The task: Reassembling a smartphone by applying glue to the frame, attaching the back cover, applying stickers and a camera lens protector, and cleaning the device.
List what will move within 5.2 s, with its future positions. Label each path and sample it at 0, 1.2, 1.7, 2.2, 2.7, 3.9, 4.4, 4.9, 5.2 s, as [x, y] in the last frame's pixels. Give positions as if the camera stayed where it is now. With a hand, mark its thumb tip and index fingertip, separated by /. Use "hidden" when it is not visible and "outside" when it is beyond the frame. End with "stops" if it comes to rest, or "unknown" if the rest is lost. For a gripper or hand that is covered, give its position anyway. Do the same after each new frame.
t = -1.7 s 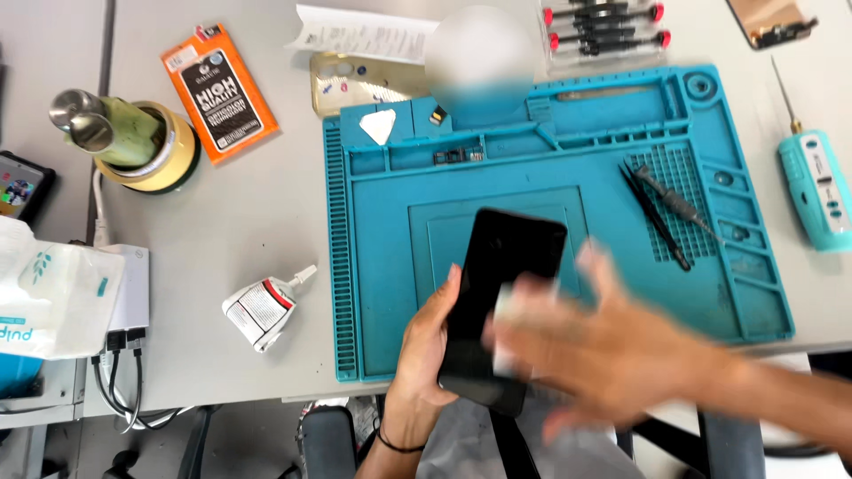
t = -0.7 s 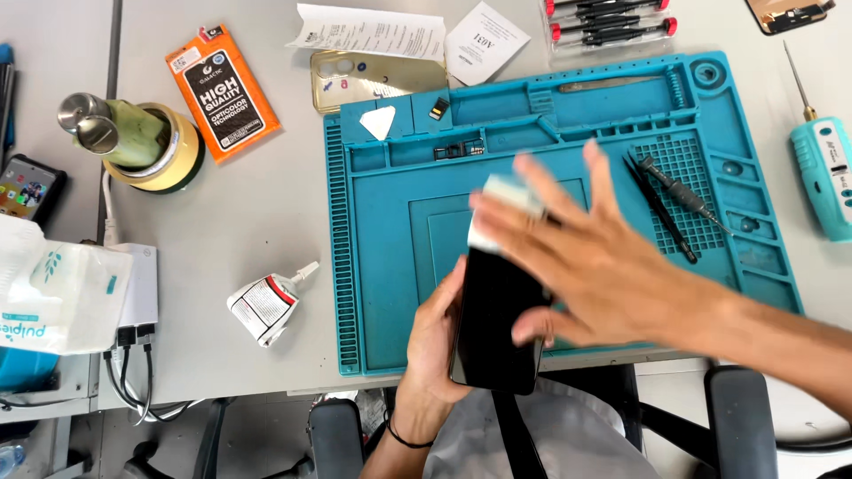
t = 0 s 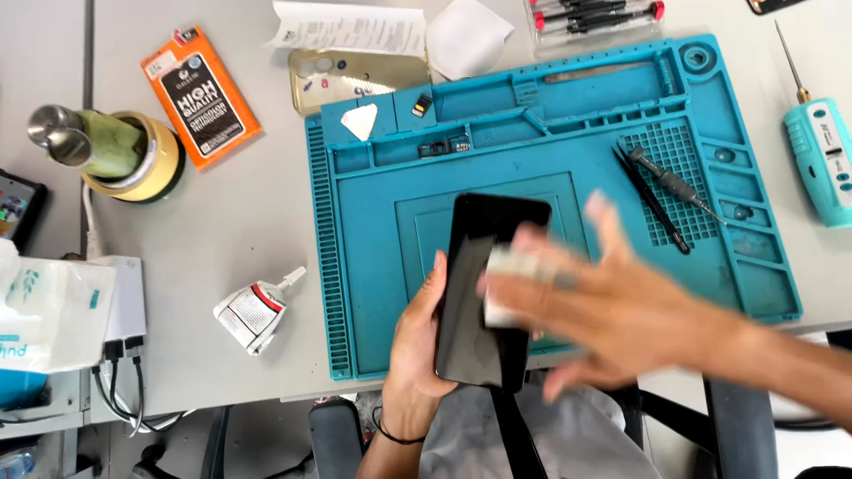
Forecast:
black smartphone: [493, 291] [470, 314] [471, 290] [492, 339] [464, 299] [464, 296] [464, 291] [470, 309] [467, 312]
small stained wipe: [514, 285] [437, 148] stops
white tissue sheet: hidden outside outside [411, 324] [461, 276] [457, 302] [464, 333] [462, 263] [468, 242]
plastic tissue pack: [51, 313] [51, 313] outside [17, 342] stops
left hand: [439, 258]/[486, 258] [422, 254]/[473, 250] [425, 261]/[469, 261] [432, 273]/[479, 267] [412, 272]/[451, 260] [415, 270]/[451, 257] [386, 271]/[440, 276] [383, 273]/[465, 270] [387, 274]/[476, 263]
right hand: [543, 399]/[489, 293] [39, 274]/outside outside [449, 250]/[409, 257] [472, 229]/[449, 202] [460, 288]/[444, 252] [494, 456]/[434, 335] [474, 403]/[428, 252] [477, 372]/[434, 235]

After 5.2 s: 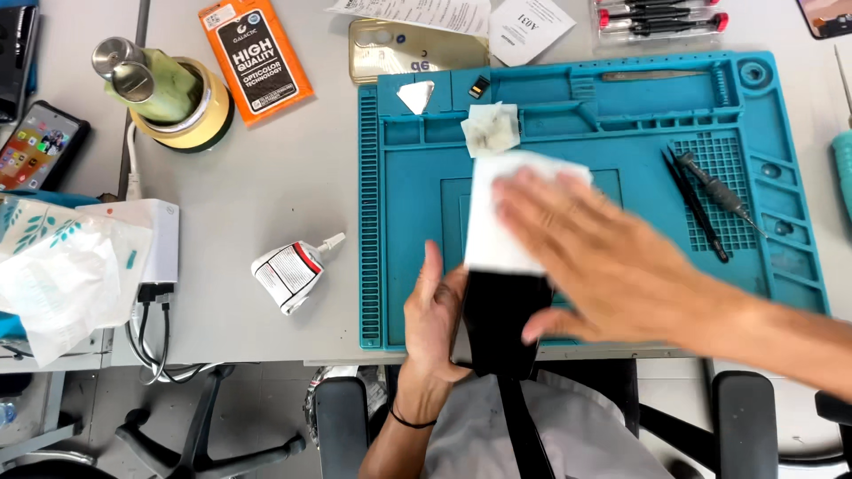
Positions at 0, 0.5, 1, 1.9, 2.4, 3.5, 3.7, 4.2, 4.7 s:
black smartphone: [507, 287] [509, 280] [516, 298] [493, 274] [491, 286] [546, 312] [531, 323] [491, 342] [491, 332]
white tissue sheet: [523, 216] [504, 307] [529, 330] [514, 322] [478, 221] [605, 219] [670, 149] stops
left hand: [432, 242]/[521, 242] [437, 251]/[494, 262] [463, 267]/[501, 285] [442, 248]/[520, 247] [459, 275]/[483, 255] [557, 348]/[572, 270] [521, 354]/[556, 300] [474, 289]/[522, 300] [484, 289]/[527, 296]
right hand: [516, 345]/[491, 204] [512, 442]/[476, 304] [541, 437]/[509, 335] [520, 431]/[491, 325] [481, 361]/[455, 223] [615, 200]/[597, 182] [660, 130]/[716, 30] [469, 88]/[492, 70] [464, 89]/[475, 80]

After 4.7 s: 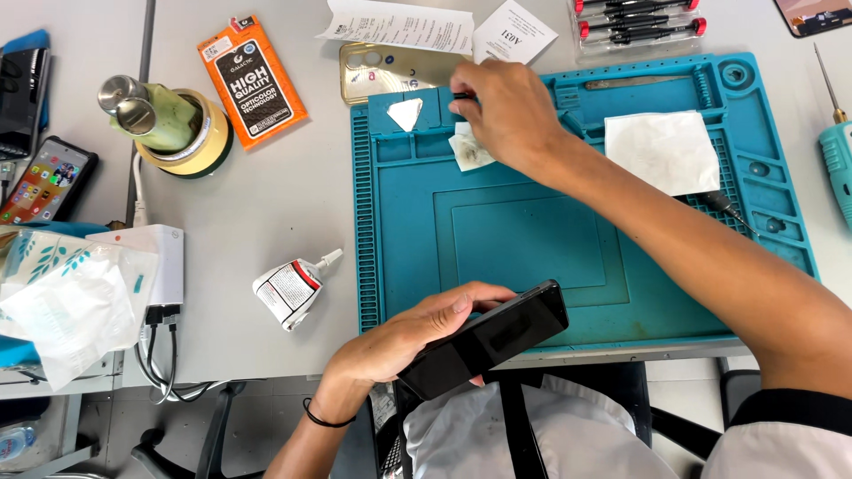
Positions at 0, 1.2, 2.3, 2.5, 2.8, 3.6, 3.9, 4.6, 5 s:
black smartphone: [482, 342] [495, 300] [494, 297] [494, 295] [492, 296] [565, 243] [606, 246] [583, 242] [579, 246]
small black SIM tray: [462, 97] [550, 258] [543, 254] hidden hidden hidden hidden hidden hidden
left hand: [472, 301]/[518, 304] [505, 257]/[546, 264] [500, 257]/[541, 255] [495, 255]/[539, 255] [493, 258]/[535, 252] [610, 345]/[543, 238] [514, 261]/[468, 190] [362, 95]/[343, 83] [332, 83]/[336, 65]
right hand: [450, 105]/[460, 96] [565, 264]/[553, 247] [564, 330]/[547, 241] [556, 316]/[544, 238] [555, 307]/[540, 244] [562, 321]/[558, 267] [680, 234]/[544, 283] [629, 204]/[537, 274] [618, 205]/[537, 278]

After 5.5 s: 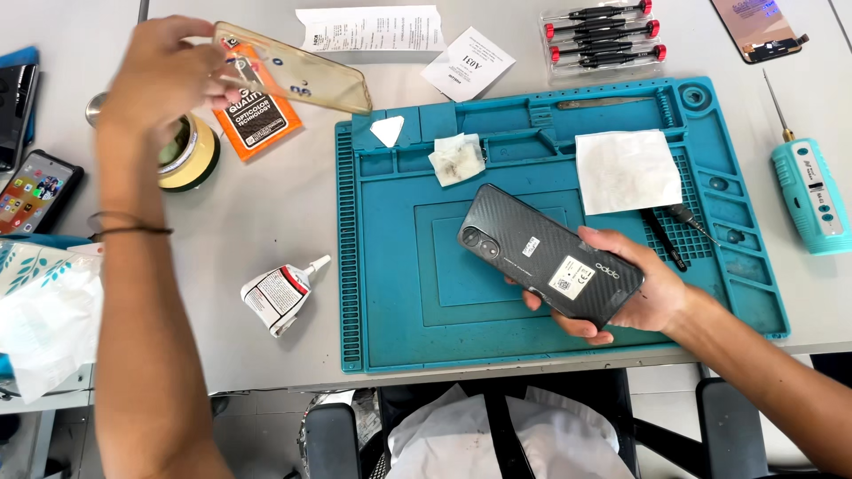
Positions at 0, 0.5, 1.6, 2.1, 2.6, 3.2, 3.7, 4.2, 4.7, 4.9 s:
black smartphone: [550, 257] [615, 217] [541, 282] [542, 293] [538, 273] [527, 280] [533, 283] [564, 241] [552, 218] [555, 210]
clear yellowed phone case: [293, 69] [418, 257] [437, 266] stops
small white sticker: [530, 246] [530, 246] hidden hidden [543, 263] [526, 270] [514, 275] hidden hidden hidden
left hand: [223, 52]/[222, 37] [348, 271]/[343, 219] [539, 289]/[530, 287] [538, 297]/[525, 305] [534, 281]/[528, 267] [514, 294]/[519, 298] [499, 290]/[492, 291] [333, 399]/[342, 423] [251, 442]/[248, 426] [258, 458]/[236, 417]
right hand: [581, 231]/[516, 270] [677, 235]/[564, 230] [613, 336]/[513, 313] [611, 349]/[521, 325] [591, 330]/[515, 297] [575, 350]/[508, 301] [586, 346]/[506, 300] [614, 292]/[519, 234] [596, 257]/[524, 231] [603, 228]/[511, 222]

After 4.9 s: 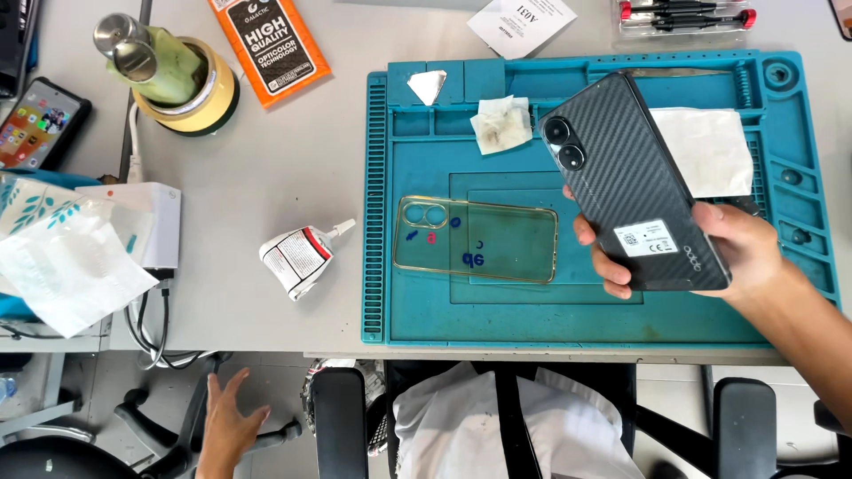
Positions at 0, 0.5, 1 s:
black smartphone: [634, 186] [608, 195] [496, 234]
left hand: [268, 411]/[247, 370] [231, 418]/[243, 397] [415, 300]/[391, 198]
right hand: [701, 212]/[572, 197] [633, 247]/[573, 203] [522, 286]/[507, 184]

